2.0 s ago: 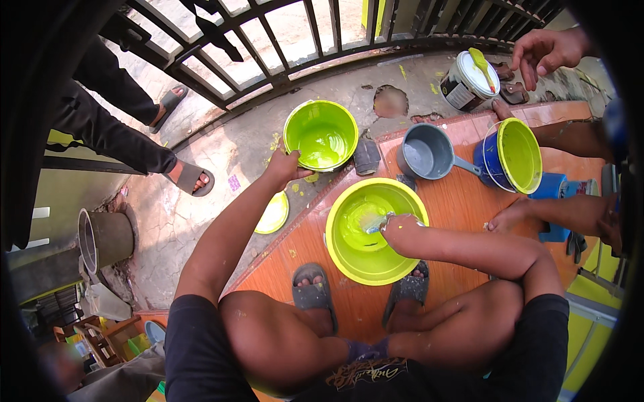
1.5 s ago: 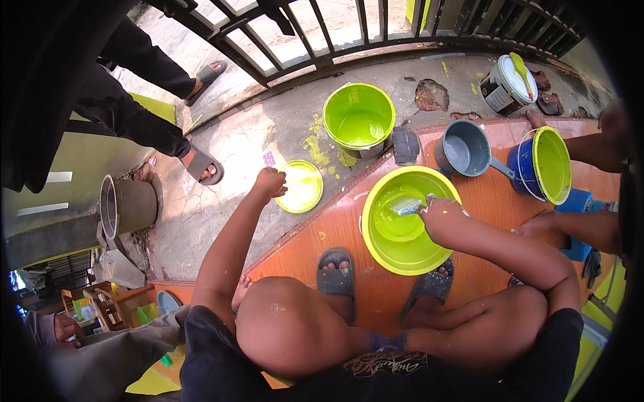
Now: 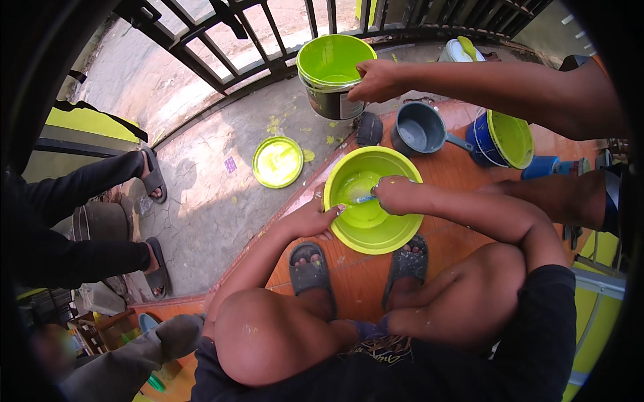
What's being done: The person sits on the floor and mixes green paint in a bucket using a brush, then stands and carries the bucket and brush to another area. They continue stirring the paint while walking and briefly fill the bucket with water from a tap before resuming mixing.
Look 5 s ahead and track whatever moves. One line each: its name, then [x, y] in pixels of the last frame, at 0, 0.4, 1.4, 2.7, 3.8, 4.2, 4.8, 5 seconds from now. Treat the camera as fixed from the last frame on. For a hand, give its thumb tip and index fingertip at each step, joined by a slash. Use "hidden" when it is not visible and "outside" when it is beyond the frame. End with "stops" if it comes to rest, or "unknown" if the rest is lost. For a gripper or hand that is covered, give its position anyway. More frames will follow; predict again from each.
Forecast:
wide-rimmed bucket coated in lime green paint: [373, 200] [373, 199] [363, 179] hidden hidden hidden hidden hidden
blue-handled paintbrush: [363, 198] [373, 199] [381, 192] hidden hidden hidden hidden hidden
left hand: [345, 205]/[338, 204] [339, 206]/[339, 207] [312, 187]/[311, 158] unknown
right hand: [389, 200]/[385, 197] [397, 215]/[393, 211] [520, 146]/[487, 125] unknown

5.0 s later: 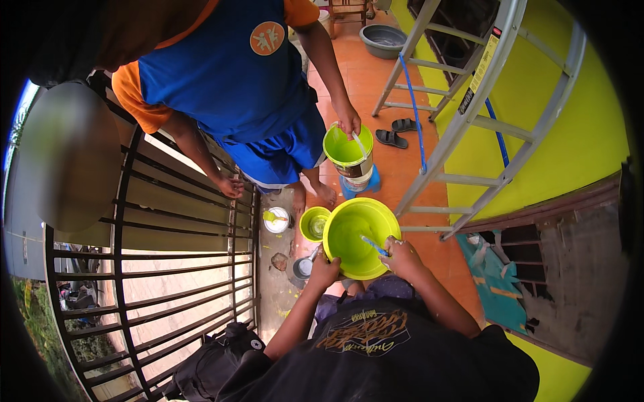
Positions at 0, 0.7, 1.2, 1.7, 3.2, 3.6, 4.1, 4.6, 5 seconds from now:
wide-rimmed bucket coated in lime green paint: [361, 238] [368, 191] [385, 152] [406, 99] [315, 181] [275, 216] [247, 247] [251, 235] [276, 181]
blue-handled paintbrush: [373, 244] [382, 196] [405, 145] [442, 85] [344, 182] [299, 204] [265, 228] [270, 219] [300, 174]
left hand: [339, 258]/[331, 244] [345, 211]/[337, 200] [354, 170]/[347, 166] [333, 128]/[313, 118] [311, 207]/[306, 207] [280, 241]/[272, 241] [262, 268]/[256, 272] [263, 256]/[254, 260] [277, 206]/[268, 205]
right hand: [382, 258]/[389, 250] [389, 206]/[393, 200] [414, 147]/[416, 141] [450, 101]/[452, 77] [417, 138]/[415, 134] [415, 128]/[412, 125] [392, 125]/[390, 122] [382, 119]/[381, 118] [388, 109]/[387, 107]

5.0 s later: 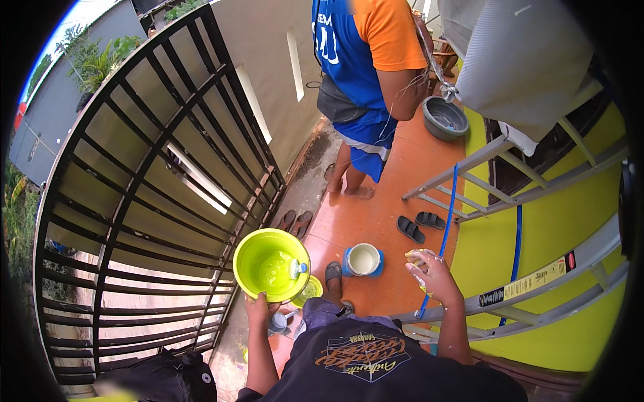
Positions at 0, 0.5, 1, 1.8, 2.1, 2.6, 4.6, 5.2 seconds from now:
wide-rimmed bucket coated in lime green paint: [272, 265] [279, 266] [300, 219] [315, 158] [311, 158] [317, 149] [364, 123] [430, 113]
blue-handled paintbrush: [298, 268] [305, 274] [322, 232] [324, 173] [320, 173] [326, 164] [362, 130] [427, 119]
left hand: [263, 293]/[256, 285] [268, 293]/[259, 282] [284, 241]/[277, 232] [290, 166]/[291, 157] [288, 163]/[289, 159] [294, 155]/[294, 150] [345, 116]/[348, 115] [417, 106]/[418, 102]
right hand: [409, 266]/[411, 257] [408, 258]/[410, 239] [469, 216]/[459, 143] [526, 156]/[527, 144] [522, 168]/[522, 158] [487, 140]/[492, 137] [368, 100]/[370, 101] [430, 83]/[426, 82]

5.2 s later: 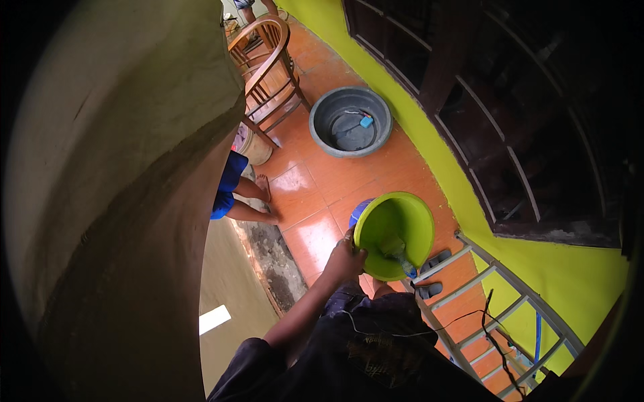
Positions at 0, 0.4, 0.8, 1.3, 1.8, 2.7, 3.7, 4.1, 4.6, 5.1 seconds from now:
wide-rimmed bucket coated in lime green paint: [393, 235] [385, 161] [325, 121] [313, 68] [283, 40] [264, 5] [268, 6] [266, 9] [261, 6] [261, 7]
blue-handled paintbrush: [401, 257] [396, 187] [345, 136] [338, 73] [304, 44] [279, 2] [280, 3] [279, 5] [272, 2] [271, 4]
left hand: [365, 250]/[354, 225] [352, 172]/[343, 151] [302, 138]/[296, 130] [298, 82]/[292, 83] [271, 48]/[267, 51] [256, 12]/[254, 15] [267, 10]/[262, 14] [266, 12]/[262, 17] [259, 9]/[256, 13] [257, 10]/[254, 14]

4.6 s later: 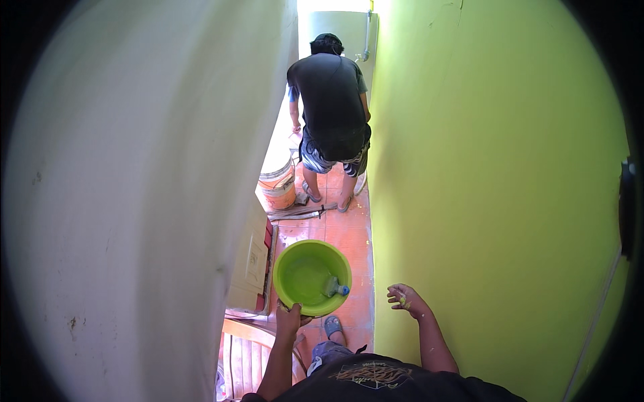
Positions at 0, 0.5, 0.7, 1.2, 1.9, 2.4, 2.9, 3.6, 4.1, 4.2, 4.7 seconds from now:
wide-rimmed bucket coated in lime green paint: [312, 277] [313, 264] [314, 261] [301, 220] [282, 235] [305, 215] [314, 198] [305, 202] [315, 199] stops
blue-handled paintbrush: [336, 288] [334, 277] [334, 275] [322, 229] [300, 246] [322, 229] [325, 212] [317, 218] [312, 205] [308, 216] [311, 200]
left hand: [299, 303]/[291, 296] [297, 288]/[291, 279] [297, 283]/[291, 274] [287, 237]/[279, 231] [267, 252]/[265, 250] [286, 229]/[284, 230] [293, 210]/[289, 199] [285, 212]/[282, 200] [291, 205]/[288, 193] [291, 203]/[288, 191] [292, 199]/[288, 188]
right hand: [391, 289]/[389, 291] [379, 269]/[376, 273] [362, 264]/[359, 270] [330, 216]/[333, 221] [304, 229]/[308, 231] [328, 213]/[330, 216] [344, 194]/[351, 195] [325, 217]/[326, 213] [320, 210]/[321, 209] [319, 216]/[321, 217] [318, 204]/[319, 201]

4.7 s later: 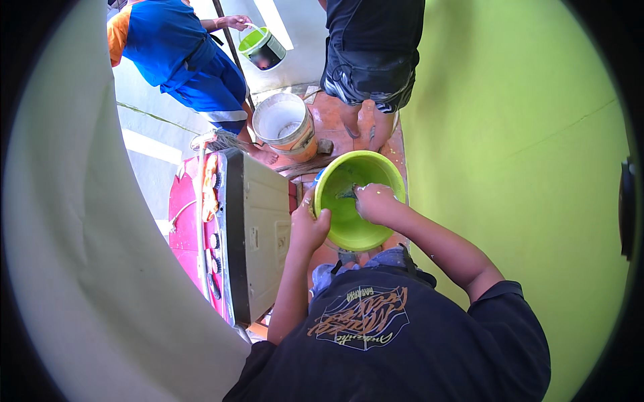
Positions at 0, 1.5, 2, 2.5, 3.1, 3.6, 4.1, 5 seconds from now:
wide-rimmed bucket coated in lime green paint: [359, 200] [348, 196] [349, 198] [349, 197] [373, 189] [378, 185] [384, 187] [394, 197]
blue-handled paintbrush: [350, 194] [346, 185] [338, 196] [352, 191] [359, 195] [358, 194] [374, 189] [381, 189]
left hand: [325, 209]/[316, 188] [315, 203]/[306, 184] [314, 203]/[307, 185] [318, 201]/[307, 183] [344, 195]/[333, 178] [348, 189]/[339, 171] [354, 192]/[347, 173] [365, 201]/[360, 183]
right hand: [361, 202]/[361, 193] [358, 192]/[359, 185] [349, 198]/[349, 190] [366, 192]/[366, 188] [372, 195]/[371, 191] [373, 196]/[369, 193] [387, 194]/[384, 192] [394, 199]/[389, 194]

